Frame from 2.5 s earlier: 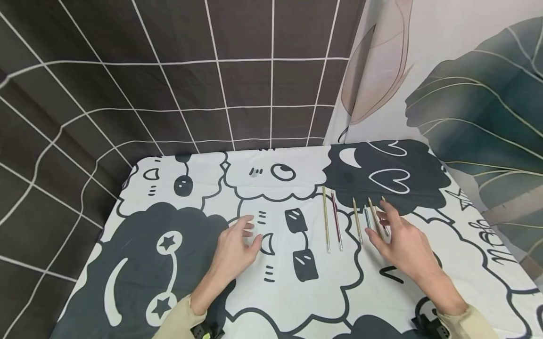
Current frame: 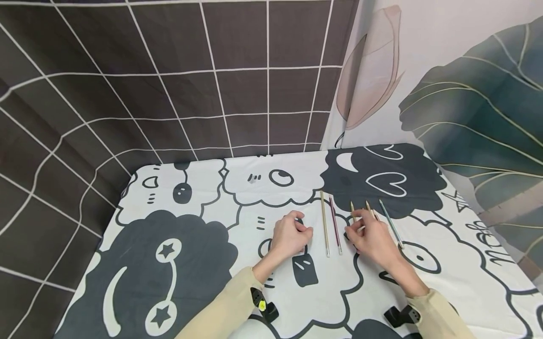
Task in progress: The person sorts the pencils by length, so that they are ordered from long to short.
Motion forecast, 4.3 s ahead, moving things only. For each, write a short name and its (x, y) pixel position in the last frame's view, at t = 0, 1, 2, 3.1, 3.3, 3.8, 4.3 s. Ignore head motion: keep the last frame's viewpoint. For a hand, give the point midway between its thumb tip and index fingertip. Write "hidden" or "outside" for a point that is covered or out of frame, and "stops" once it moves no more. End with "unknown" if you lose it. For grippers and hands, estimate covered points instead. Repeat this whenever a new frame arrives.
left hand: (311, 223) (322, 224) (329, 225) (329, 228) (328, 226) (324, 225) (320, 226)
right hand: (355, 224) (349, 224) (347, 223) (344, 223) stops

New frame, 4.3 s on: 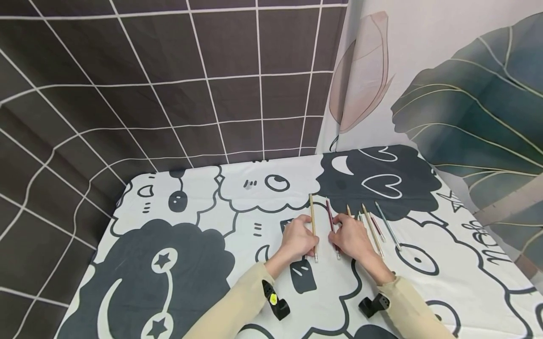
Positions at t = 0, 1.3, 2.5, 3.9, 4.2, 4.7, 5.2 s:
yellow pencil: (314, 227) (289, 228) (263, 231) (241, 237) stops
long red pencil: (333, 229) (315, 228) (301, 230) (289, 232) (285, 233) (270, 237) (259, 239)
left hand: (317, 230) (294, 231) (266, 234) (241, 239) stops
right hand: (339, 229) (320, 227) (306, 230) (294, 233) (289, 234) (275, 238) (262, 240)

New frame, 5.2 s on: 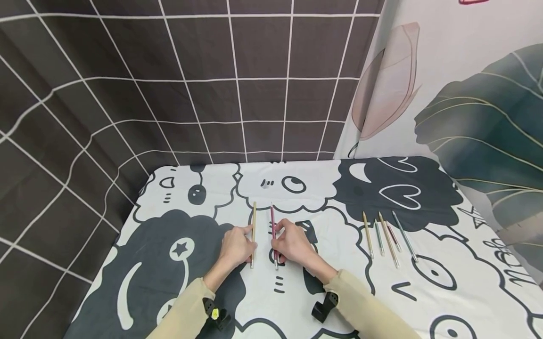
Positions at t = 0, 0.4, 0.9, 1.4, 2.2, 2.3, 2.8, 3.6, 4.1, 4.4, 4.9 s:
long red pencil: (274, 237) (269, 238) (265, 238) (263, 239) (262, 239) (262, 239) (262, 239) (264, 241) (266, 241) (266, 242) (275, 238)
right hand: (277, 239) (274, 239) (270, 239) (268, 239) (266, 239) (266, 239) (265, 238) (264, 238) (265, 238) (265, 238) (269, 236)

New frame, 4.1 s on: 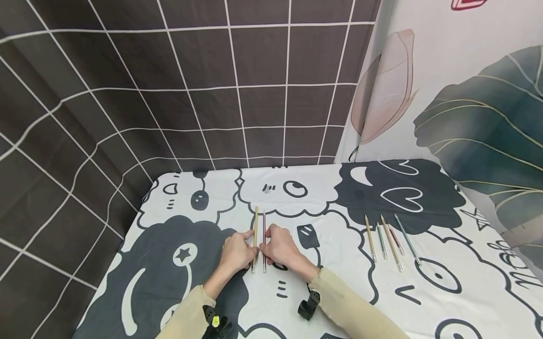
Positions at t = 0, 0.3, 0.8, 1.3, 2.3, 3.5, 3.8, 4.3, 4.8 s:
left hand: (257, 240) (256, 240) (255, 238) (262, 235) (288, 238) (311, 238) (319, 240) (331, 241) (343, 245)
right hand: (267, 243) (267, 243) (271, 241) (282, 238) (299, 236) (324, 231) (333, 229) (346, 227) (359, 229)

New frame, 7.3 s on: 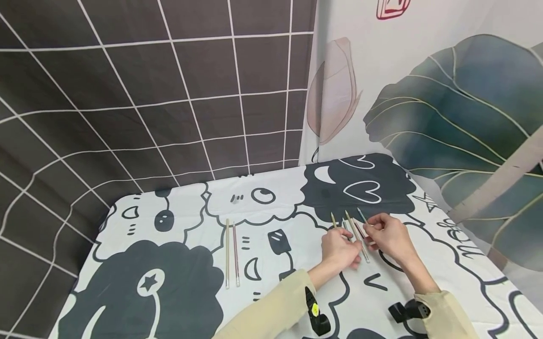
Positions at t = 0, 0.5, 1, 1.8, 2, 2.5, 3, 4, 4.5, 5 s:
yellow pencil: (357, 236) (357, 236) (357, 236) (357, 236) (357, 236) (361, 230) (358, 225) (362, 231) (360, 232) (353, 232)
long teal pencil: (362, 216) (362, 216) (362, 216) (362, 216) (362, 216) (362, 216) (362, 216) (376, 226) (374, 226) (371, 224)
left hand: (361, 243) (363, 243) (365, 244) (369, 248) (370, 246) (372, 248) (373, 253) (366, 249) (362, 245) (357, 243)
right hand: (372, 227) (379, 227) (387, 229) (383, 233) stops

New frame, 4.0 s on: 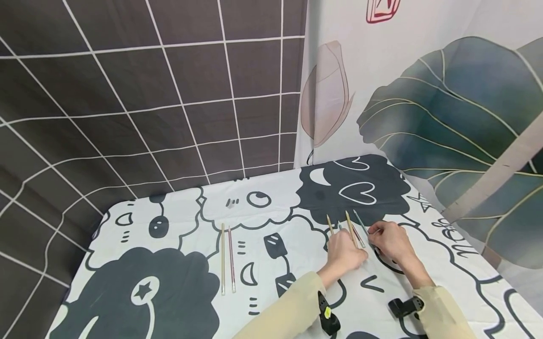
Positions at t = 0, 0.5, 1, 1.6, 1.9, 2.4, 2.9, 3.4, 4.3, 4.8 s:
yellow pencil: (353, 235) (351, 235) (347, 236) (333, 233) (322, 232) (309, 232) (299, 234) (288, 237) (273, 241) (264, 243)
long teal pencil: (366, 230) (364, 229) (363, 228) (361, 228) (362, 229) (362, 231) (351, 231) (323, 234) (296, 241) (284, 242)
left hand: (362, 251) (358, 247) (353, 245) (339, 243) (328, 243) (315, 243) (304, 244) (294, 244) (278, 248) (269, 252)
right hand: (377, 237) (377, 237) (377, 238) (377, 238) (376, 238) (376, 236) (364, 234) (339, 235) (314, 240) (303, 243)

